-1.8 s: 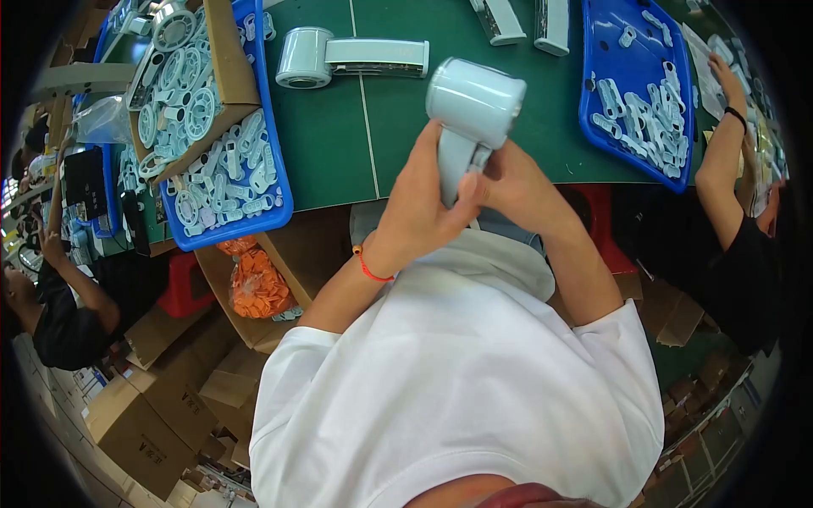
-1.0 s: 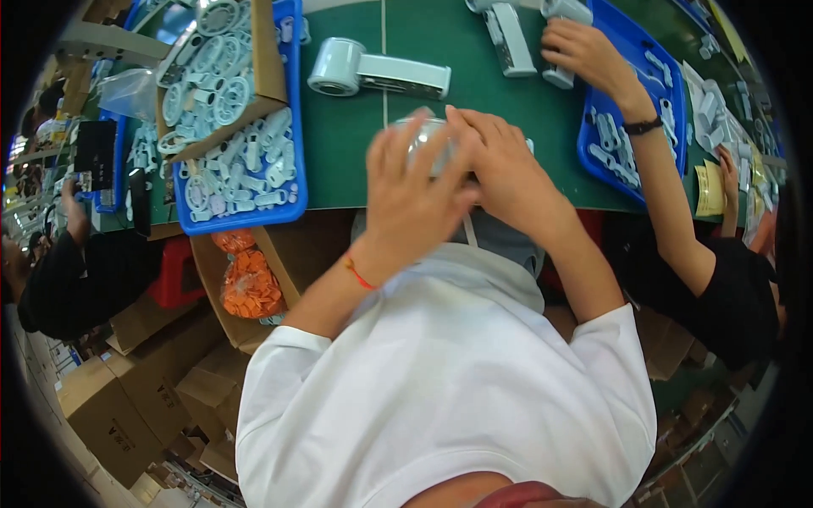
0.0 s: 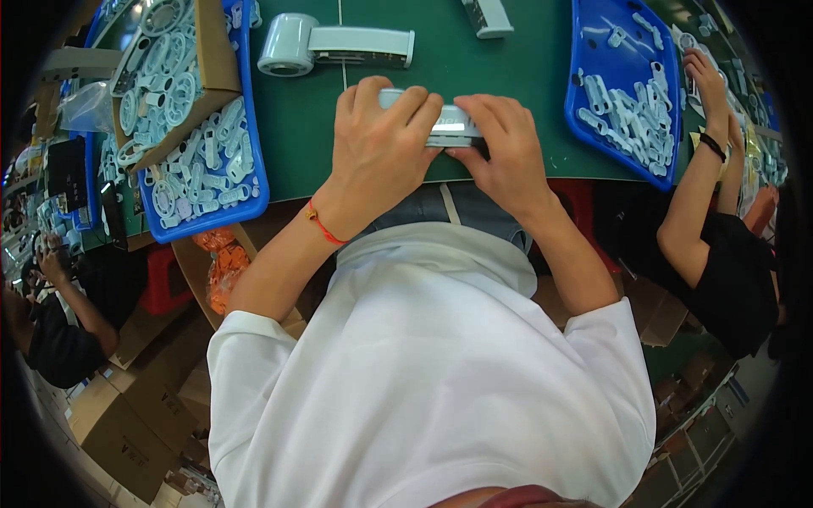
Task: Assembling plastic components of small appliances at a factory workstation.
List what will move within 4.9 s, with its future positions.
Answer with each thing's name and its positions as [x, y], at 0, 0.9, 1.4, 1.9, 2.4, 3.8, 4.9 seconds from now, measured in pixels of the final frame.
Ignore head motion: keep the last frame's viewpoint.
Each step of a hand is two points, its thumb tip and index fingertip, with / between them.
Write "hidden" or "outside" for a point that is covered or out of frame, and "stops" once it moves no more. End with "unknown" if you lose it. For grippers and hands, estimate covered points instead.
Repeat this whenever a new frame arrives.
pale blue handheld fan: [434, 119] [433, 122] [425, 119] outside outside hidden hidden
pale blue handheld fan: hidden hidden hidden outside outside [423, 74] [435, 81]
left hand: [430, 141]/[439, 97] [444, 141]/[435, 101] [445, 141]/[429, 91] outside outside [452, 136]/[404, 76] [455, 143]/[411, 87]
right hand: [457, 149]/[458, 100] [459, 144]/[460, 104] [456, 146]/[453, 95] [640, 38]/[640, 28] outside [463, 123]/[460, 92] [455, 120]/[461, 105]

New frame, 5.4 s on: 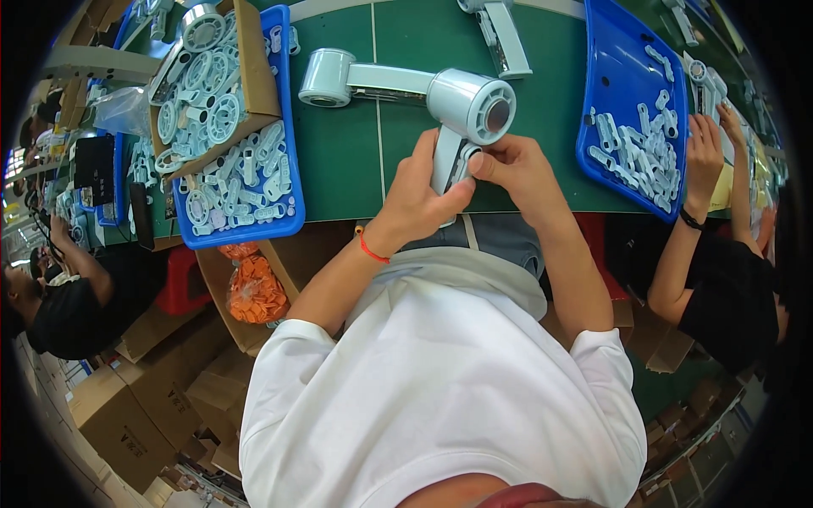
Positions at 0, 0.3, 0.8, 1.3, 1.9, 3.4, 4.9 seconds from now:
pale blue handheld fan: [460, 130] [511, 168] [442, 159] [458, 154] [460, 155] [458, 161] [542, 210]
left hand: [469, 185]/[451, 140] [469, 196]/[431, 120] [468, 194]/[467, 144] [459, 176]/[463, 137] [455, 176]/[462, 138] [449, 176]/[462, 136] outside
right hand: [462, 165]/[455, 150] [465, 180]/[475, 141] [477, 177]/[463, 122] [479, 174]/[482, 134] [481, 174]/[480, 135] [484, 178]/[479, 134] [506, 196]/[503, 174]

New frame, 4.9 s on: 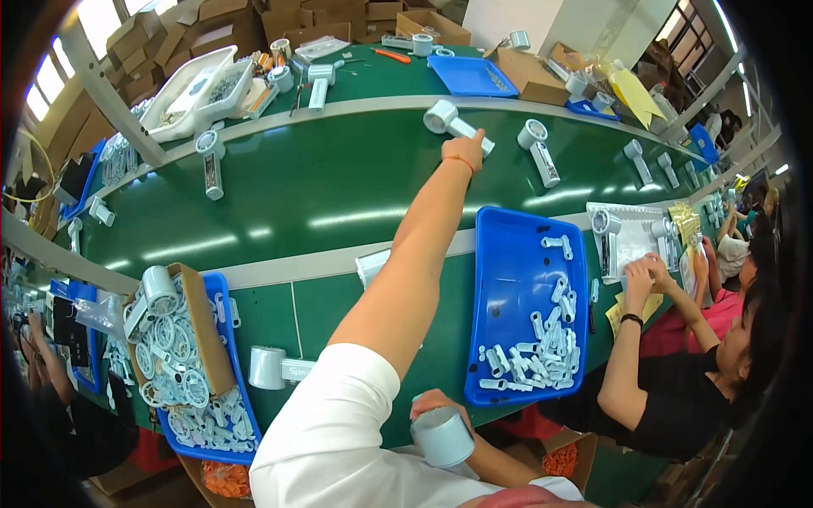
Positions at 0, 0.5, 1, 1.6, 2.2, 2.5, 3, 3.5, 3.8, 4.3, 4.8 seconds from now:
pale blue handheld fan: [441, 434] [431, 412] [431, 414] [395, 405] stops
pale blue handheld fan: [455, 124] [448, 123] [442, 248] [444, 269] stops
left hand: [472, 158]/[480, 129] [468, 154]/[467, 151] [445, 297]/[446, 290] [393, 422]/[395, 400] [392, 415]/[397, 399] [392, 414]/[398, 396] [393, 411]/[401, 396] [402, 417]/[399, 399] [400, 414]/[400, 398] [395, 416]/[399, 403] [391, 422]/[400, 403]
right hand: [415, 424]/[410, 408] [424, 397]/[413, 399] [398, 418]/[402, 407] [412, 421]/[412, 392] [409, 413]/[413, 394] [413, 416]/[414, 397] [412, 411]/[414, 395] [411, 416]/[413, 399] [413, 412]/[414, 396] [409, 417]/[414, 403] [402, 422]/[405, 390]

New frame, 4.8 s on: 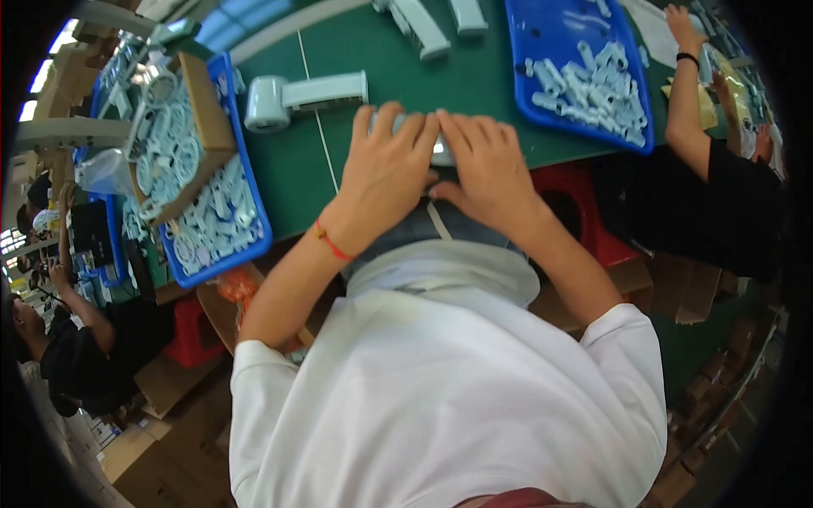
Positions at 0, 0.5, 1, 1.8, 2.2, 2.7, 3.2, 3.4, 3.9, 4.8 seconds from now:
pale blue handheld fan: [429, 142] [526, 166] [474, 117] [479, 67] [481, 82] [419, 106] [408, 119] [390, 152] [414, 137] [402, 136]
pale blue handheld fan: hidden outside outside [315, 32] stops
small pale blue plastic clip: hidden hidden hidden [490, 114] [494, 123] [438, 148] [433, 155] hidden hidden hidden
left hand: [429, 169]/[435, 126] outside outside [354, 64]/[344, 39] [434, 161]/[419, 128] [439, 164]/[432, 127] [426, 173]/[421, 173] [424, 207]/[418, 199] [422, 163]/[421, 119] [429, 155]/[416, 127]
right hand: [445, 181]/[441, 117] [475, 200]/[500, 121] [459, 150]/[475, 120] [539, 77]/[446, 56] [531, 94]/[448, 76] [444, 146]/[445, 91] [443, 151]/[438, 99] [444, 186]/[417, 124] [447, 162]/[439, 119] [450, 155]/[435, 115]

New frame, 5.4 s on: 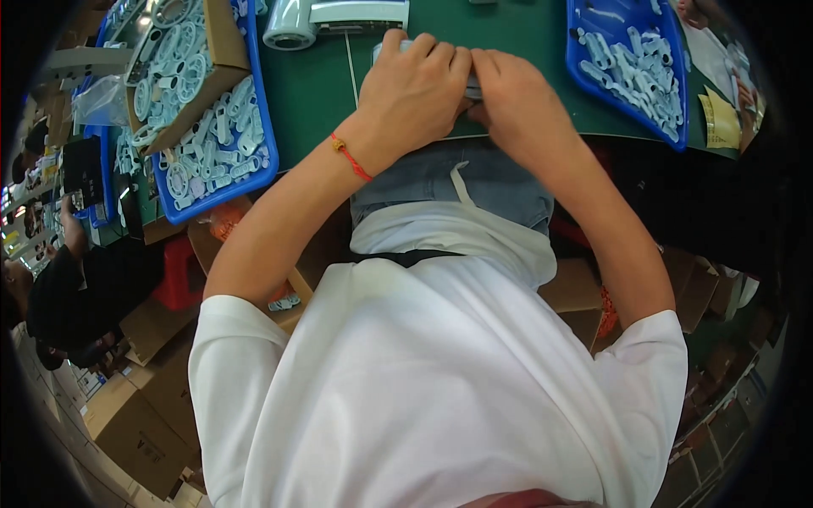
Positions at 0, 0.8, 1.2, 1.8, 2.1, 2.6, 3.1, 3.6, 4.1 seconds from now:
pale blue handheld fan: [432, 69] [448, 66] outside outside stops
pale blue handheld fan: hidden hidden outside outside outside outside [269, 57] [332, 54] outside
left hand: [459, 93]/[453, 64] [458, 82]/[464, 62] outside outside outside [185, 9]/outside [305, 87]/[324, 59] [372, 77]/[372, 66] outside
right hand: [483, 99]/[475, 60] [493, 112]/[482, 53] [600, 41]/[603, 19] [593, 57]/[584, 42] outside outside outside [493, 94]/[480, 75] [520, 108]/[499, 89]

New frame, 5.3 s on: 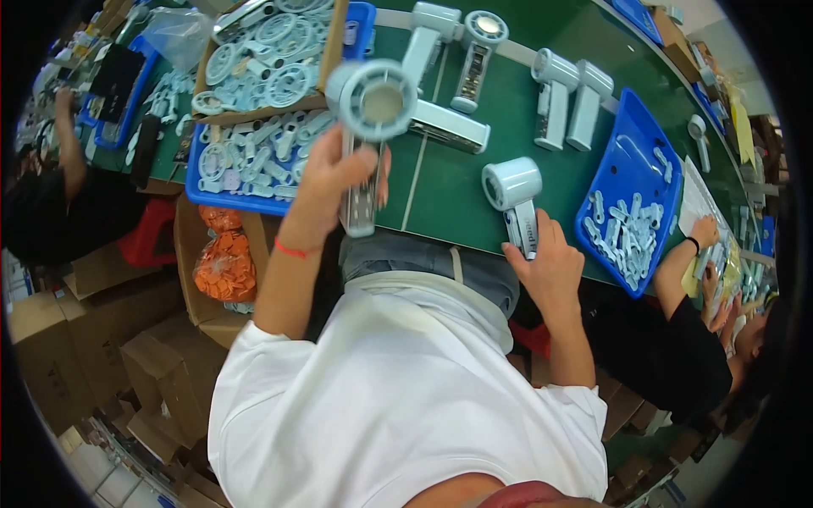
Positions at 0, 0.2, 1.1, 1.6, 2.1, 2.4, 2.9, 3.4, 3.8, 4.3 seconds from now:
pale blue handheld fan: [516, 203] [408, 176] [305, 146] stops
pale blue handheld fan: [367, 135] [452, 264] [470, 176] [486, 171] [498, 177] [498, 175] [576, 246] [470, 194] [475, 215] [468, 216]
small pale blue plastic clip: hidden hidden [530, 209] [506, 201] [503, 211] [497, 207] hidden hidden hidden hidden
left hand: [378, 155]/[392, 133] [412, 327]/[440, 274] [477, 197]/[478, 180] [501, 215]/[483, 166] [510, 239]/[491, 163] [496, 224]/[484, 167] [498, 227]/[486, 163] [521, 290]/[535, 285] [468, 243]/[488, 203] [468, 239]/[486, 205]
right hand: [515, 248]/[536, 212] [448, 233]/[447, 175] [527, 212]/[537, 179] [503, 213]/[511, 185] [508, 210]/[513, 199] [503, 203]/[507, 195] [530, 216]/[549, 194] [484, 212]/[491, 177] [494, 248]/[499, 202] [488, 245]/[493, 204]

